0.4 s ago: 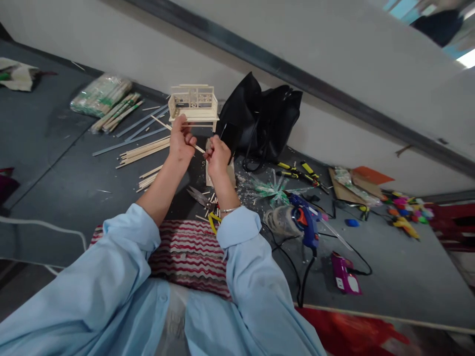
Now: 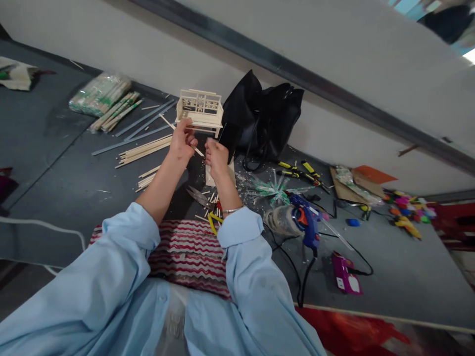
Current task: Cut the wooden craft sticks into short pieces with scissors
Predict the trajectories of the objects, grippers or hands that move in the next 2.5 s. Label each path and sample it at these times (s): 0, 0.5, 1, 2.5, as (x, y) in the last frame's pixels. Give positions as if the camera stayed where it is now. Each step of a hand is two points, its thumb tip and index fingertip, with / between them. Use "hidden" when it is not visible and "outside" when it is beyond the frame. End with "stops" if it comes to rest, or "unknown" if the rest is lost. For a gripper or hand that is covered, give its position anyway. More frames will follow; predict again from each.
left hand: (190, 117)/(189, 123) (195, 121)/(193, 128) (191, 116)/(191, 119) (180, 117)/(179, 119)
right hand: (207, 133)/(206, 145) (214, 133)/(214, 135) (205, 142)/(209, 148) (186, 222)/(196, 231)

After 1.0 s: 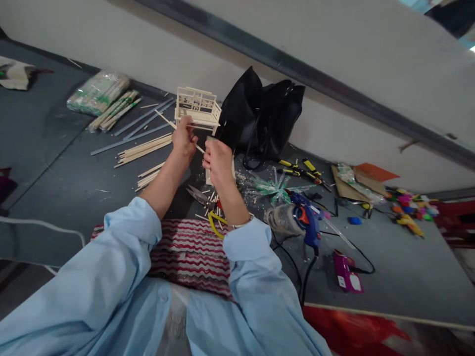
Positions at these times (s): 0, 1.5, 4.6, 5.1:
miniature wooden bench: (197, 109) (196, 111) (193, 98) (193, 102)
thin wooden craft stick: (180, 132) (177, 130) (161, 89) (164, 89)
left hand: (190, 115)/(191, 118) (179, 116)/(179, 118) (175, 94)/(169, 98) unknown
right hand: (205, 141)/(209, 147) (186, 222)/(196, 231) (183, 227)/(182, 228) (183, 226)/(183, 227)

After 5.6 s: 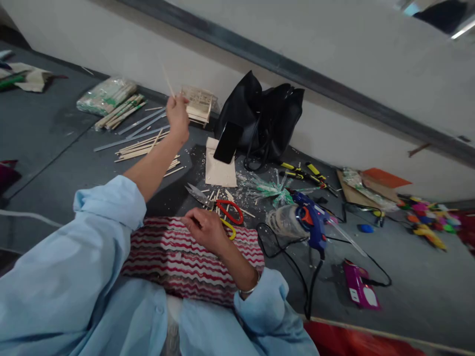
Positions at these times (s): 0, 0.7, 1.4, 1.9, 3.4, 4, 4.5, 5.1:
scissors with red and yellow handles: (215, 207) (215, 207) (211, 207) (222, 205) (219, 221) (222, 207) (213, 213) (213, 216)
thin wooden craft stick: (171, 91) (182, 165) (157, 154) (175, 157) (199, 205) (209, 189) (201, 196) (199, 197)
left hand: (175, 95)/(184, 101) (192, 176)/(195, 181) (166, 151)/(174, 170) (184, 163)/(182, 181) (193, 214)/(173, 224) (202, 203)/(198, 192) (201, 200)/(199, 207) (202, 200)/(196, 206)
right hand: (180, 219)/(184, 223) (190, 208)/(191, 210) (219, 215)/(220, 201) (221, 212)/(223, 192) (216, 222)/(204, 203) (221, 215)/(215, 197) (211, 223)/(207, 201) (210, 222)/(206, 200)

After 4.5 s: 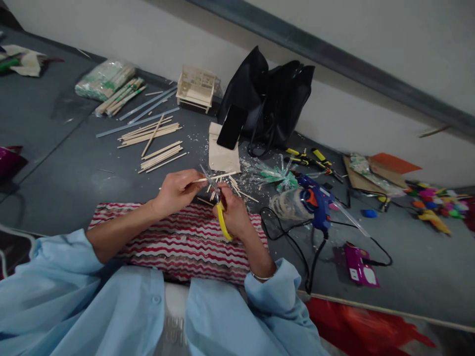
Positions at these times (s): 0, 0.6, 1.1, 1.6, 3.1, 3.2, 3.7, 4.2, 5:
thin wooden craft stick: (206, 180) (204, 181) (200, 182) (188, 193) (193, 176) stops

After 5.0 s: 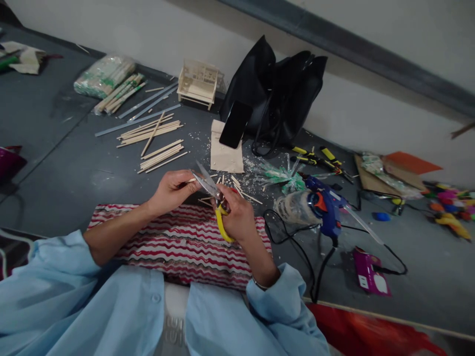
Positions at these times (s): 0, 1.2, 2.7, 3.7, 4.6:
scissors with red and yellow handles: (220, 201) (220, 200) (228, 189) stops
bunch of short wooden sticks: (162, 155) (162, 155) (162, 143) (166, 148) (162, 145)
left hand: (204, 183)/(205, 188) (205, 185)/(202, 191) (185, 135)/(173, 140) (185, 136)/(173, 158) (179, 132)/(168, 155)
right hand: (215, 202)/(213, 186) (215, 201)/(212, 186) (219, 189)/(222, 179) stops

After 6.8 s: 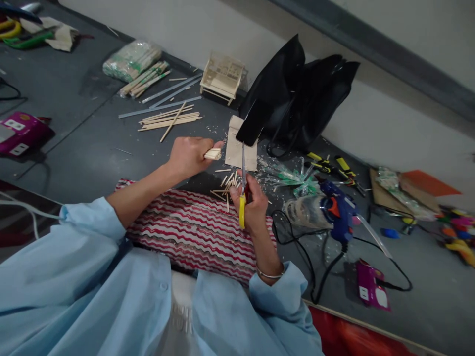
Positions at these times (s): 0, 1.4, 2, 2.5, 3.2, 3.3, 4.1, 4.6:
bunch of short wooden sticks: (202, 153) (181, 142) stops
long wooden craft stick: (173, 122) (173, 122) (173, 122) (173, 122) (173, 122) (173, 122) (188, 92) (231, 101)
short wooden craft stick: hidden hidden hidden hidden hidden hidden (172, 97) (205, 151)
left hand: (221, 146)/(205, 157) (203, 146)/(190, 142) (194, 148)/(189, 137) (187, 144)/(185, 139) (177, 140)/(181, 139) (177, 140)/(180, 141) (173, 112)/(171, 111) (216, 136)/(212, 130)

